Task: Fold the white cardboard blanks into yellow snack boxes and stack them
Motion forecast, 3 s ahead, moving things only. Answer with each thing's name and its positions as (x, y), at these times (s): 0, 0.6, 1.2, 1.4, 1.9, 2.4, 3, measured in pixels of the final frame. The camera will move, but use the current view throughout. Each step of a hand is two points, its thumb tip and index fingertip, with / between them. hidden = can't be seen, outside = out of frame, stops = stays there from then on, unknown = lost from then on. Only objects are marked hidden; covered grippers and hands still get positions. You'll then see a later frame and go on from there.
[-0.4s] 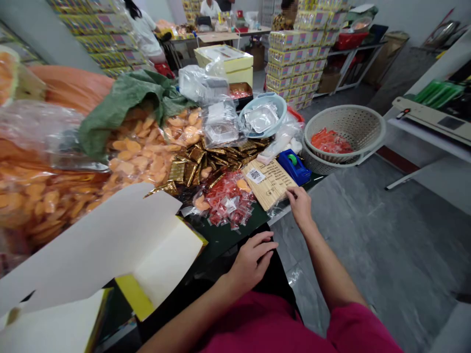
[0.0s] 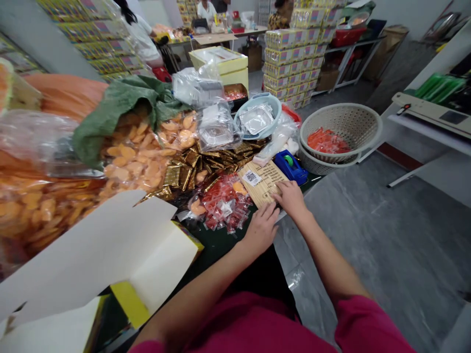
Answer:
thin wooden stick: hidden hidden hidden hidden (272, 191) (277, 233) (281, 231)
left hand: (275, 228)/(282, 215) (278, 220)/(280, 214) (282, 219)/(283, 214) (285, 215)/(286, 210) (283, 216)/(287, 212) (278, 214)/(276, 217) (274, 210)/(274, 213)
right hand: (276, 191)/(276, 185) (274, 188)/(274, 187) (273, 189)/(274, 186) (274, 187)/(272, 184) (279, 194)/(284, 189) (279, 209)/(279, 209) (283, 197)/(285, 201)

